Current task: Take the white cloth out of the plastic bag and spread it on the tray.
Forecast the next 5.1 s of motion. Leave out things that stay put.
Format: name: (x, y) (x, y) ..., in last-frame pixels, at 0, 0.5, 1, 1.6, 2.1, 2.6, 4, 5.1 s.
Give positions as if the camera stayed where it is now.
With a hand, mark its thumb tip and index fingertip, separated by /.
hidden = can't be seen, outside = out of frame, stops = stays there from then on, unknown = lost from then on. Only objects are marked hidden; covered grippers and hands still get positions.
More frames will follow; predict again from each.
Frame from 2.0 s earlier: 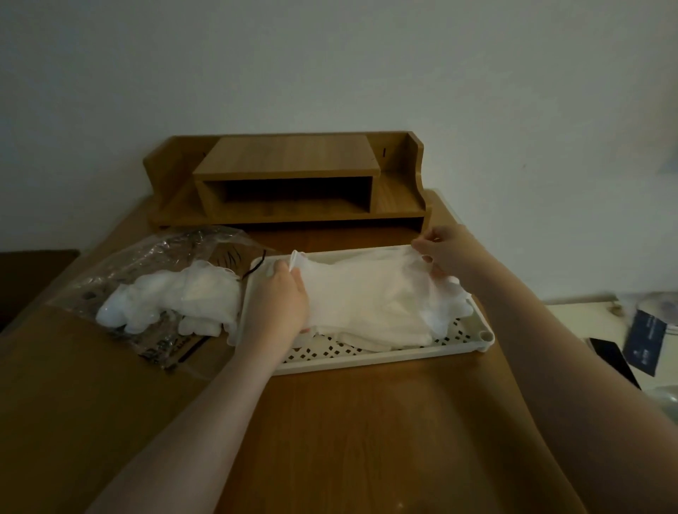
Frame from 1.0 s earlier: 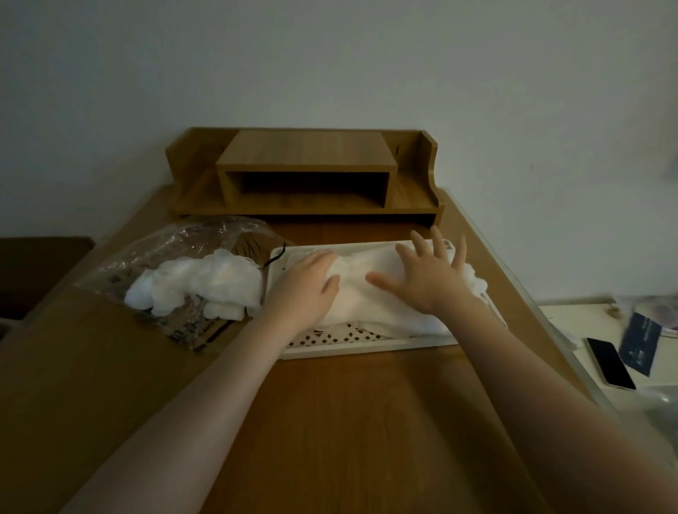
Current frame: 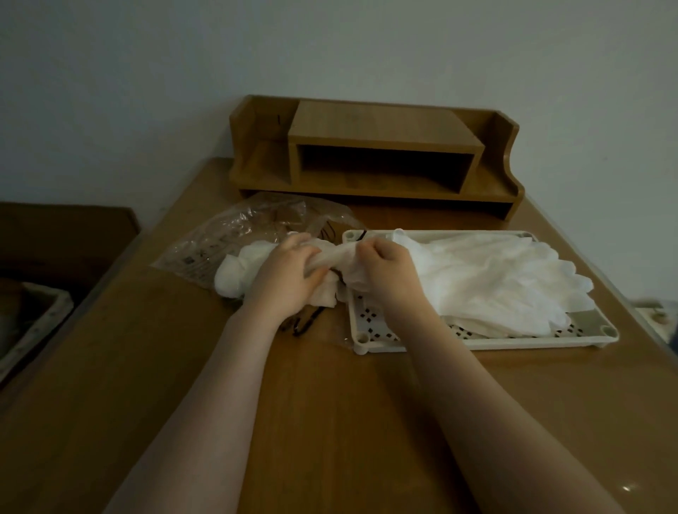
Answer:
white disposable glove: (333, 258) (408, 239) (541, 257) outside outside (548, 279) (478, 303) (478, 303)
left hand: (327, 263)/(319, 243) (303, 258)/(301, 231) (465, 207)/(462, 209) (534, 155)/(513, 200) (491, 201)/(468, 230) (426, 216)/(400, 220) (398, 264)/(402, 251) (304, 258)/(306, 257)
right hand: (360, 243)/(349, 256) (438, 196)/(435, 184) (463, 181)/(458, 193) (493, 201)/(472, 187) (594, 254)/(537, 254) (505, 233)/(504, 242) (429, 251)/(428, 226) (321, 249)/(322, 229)

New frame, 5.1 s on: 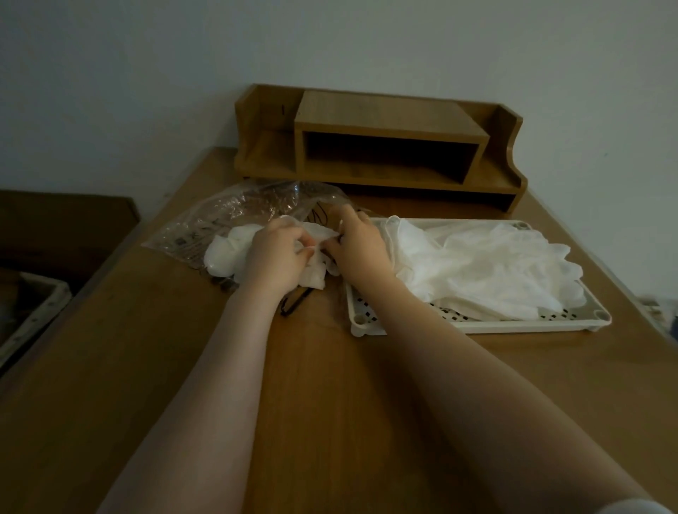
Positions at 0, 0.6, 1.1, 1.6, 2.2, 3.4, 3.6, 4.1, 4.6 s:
white disposable glove: (316, 238) (342, 219) (444, 207) (546, 255) (566, 257) (538, 271) (519, 256) (470, 256) (467, 260)
left hand: (310, 243)/(311, 243) (316, 229)/(304, 218) (333, 235)/(341, 187) (592, 167)/(567, 173) (583, 191)/(532, 197) (523, 158)/(526, 182) (461, 178)/(450, 196) (409, 200)/(383, 201) (463, 267)/(442, 231)
right hand: (327, 235)/(328, 216) (370, 190)/(363, 214) (490, 136)/(465, 150) (548, 168)/(533, 178) (541, 201)/(533, 223) (543, 283)/(523, 293) (556, 233)/(556, 253) (495, 224)/(497, 223) (480, 267)/(474, 231)

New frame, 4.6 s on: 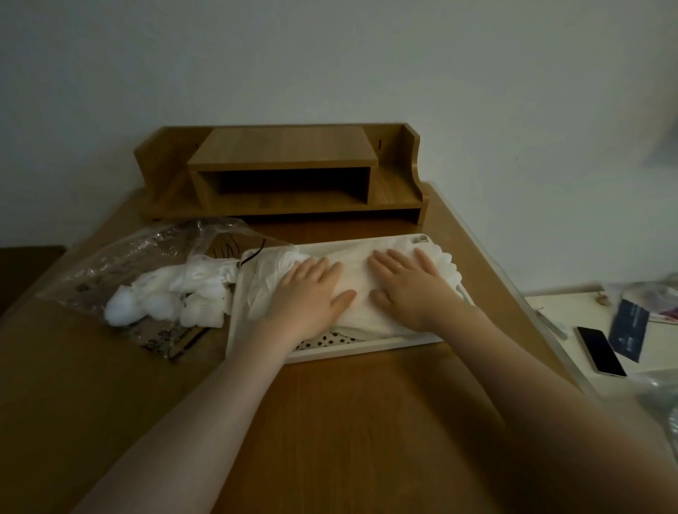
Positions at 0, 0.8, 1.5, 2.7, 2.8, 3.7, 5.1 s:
white disposable glove: hidden hidden (210, 273) (201, 246) (204, 243) (317, 274) (423, 228)
left hand: (353, 288)/(339, 254) (204, 271)/(220, 262) (226, 277)/(223, 275) (212, 288)/(208, 289) (206, 288)/(205, 290) (330, 189)/(320, 203) (363, 180)/(368, 180)
right hand: (370, 286)/(368, 251) (235, 275)/(232, 281) (224, 276)/(231, 271) (246, 209)/(236, 207) (258, 199)/(250, 196) (326, 180)/(336, 163) (420, 206)/(418, 211)

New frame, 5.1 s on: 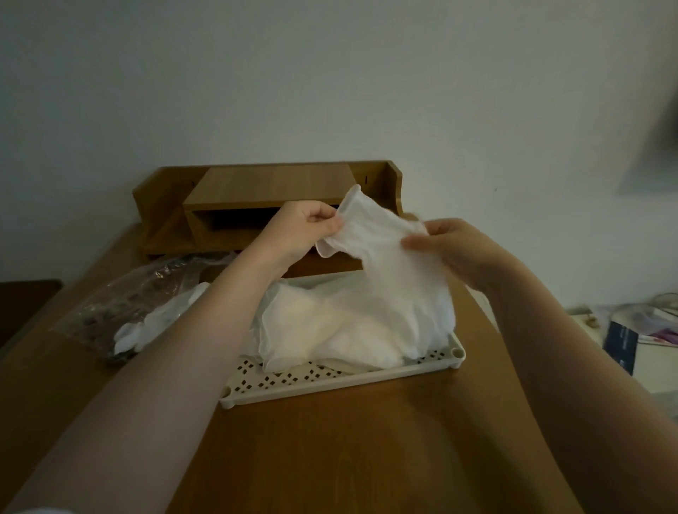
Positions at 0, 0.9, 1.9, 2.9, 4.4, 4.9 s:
white disposable glove: (400, 265) (332, 308) (330, 319) (336, 315) hidden hidden
white disposable glove: hidden hidden hidden (200, 309) (336, 306) (357, 299)
left hand: (345, 221)/(350, 220) (266, 289)/(278, 303) (335, 359)/(292, 285) (182, 293)/(202, 275) (296, 294)/(310, 299) (309, 276)/(322, 286)
right hand: (399, 243)/(397, 247) (337, 341)/(350, 339) (346, 364)/(367, 277) (209, 328)/(206, 313) (389, 230)/(361, 242) (406, 262)/(400, 264)

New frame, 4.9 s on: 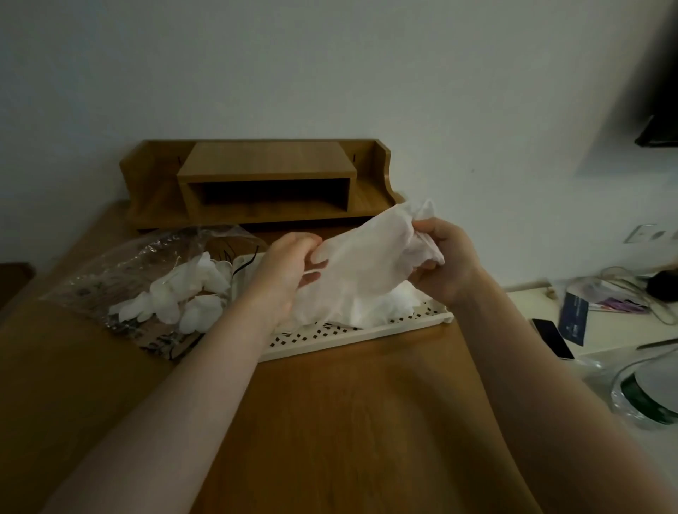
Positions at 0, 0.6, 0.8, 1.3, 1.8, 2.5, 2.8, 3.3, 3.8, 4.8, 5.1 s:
white disposable glove: (366, 260) (387, 262) (377, 268) (387, 291) (356, 267) (340, 280) (344, 280) (340, 276) stops
white disposable glove: hidden hidden hidden hidden hidden hidden hidden (216, 274) (223, 270) (238, 260) (255, 245)
left hand: (318, 241)/(332, 249) (384, 199)/(387, 205) (347, 212)/(361, 218) (339, 253)/(343, 249) (292, 249)/(310, 260) (351, 297)/(313, 256) (339, 296)/(321, 259) (206, 264)/(216, 249) (233, 268)/(225, 243) (235, 277)/(222, 262) (230, 286)/(215, 263)
right hand: (409, 225)/(404, 227) (434, 204)/(359, 232) (386, 253)/(378, 261) (369, 268)/(373, 273) (374, 229)/(378, 229) (344, 316)/(353, 251) (348, 316)/(365, 249) (233, 272)/(220, 268) (231, 262)/(234, 272) (250, 240)/(243, 233) (289, 198)/(295, 189)

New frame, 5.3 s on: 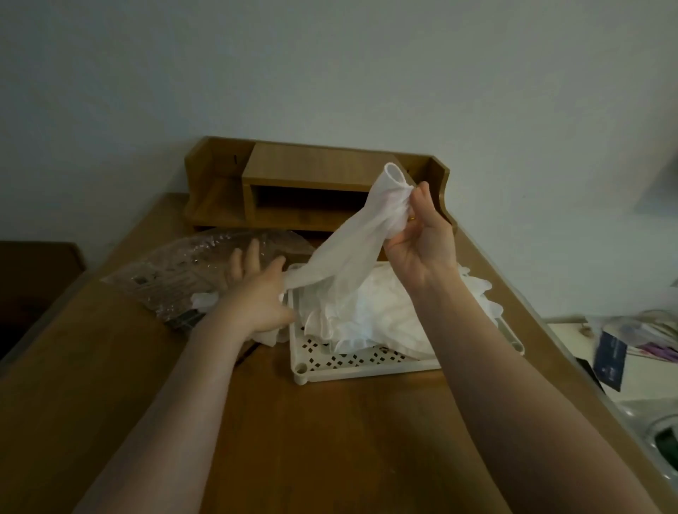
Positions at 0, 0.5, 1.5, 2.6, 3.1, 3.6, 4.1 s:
white disposable glove: (355, 238) (439, 262) (489, 252) (421, 287) (421, 298) (407, 300) (445, 307)
left hand: (296, 305)/(283, 251) (454, 169)/(439, 182) (416, 188)/(413, 203) (333, 286)/(357, 287) (388, 266)/(405, 260) (398, 330)/(361, 269) (321, 283)/(322, 272)
right hand: (404, 190)/(411, 178) (443, 175)/(442, 172) (469, 203)/(447, 225) (440, 299)/(415, 289) (399, 285)/(389, 276) (396, 341)/(414, 269) (342, 277)/(336, 267)

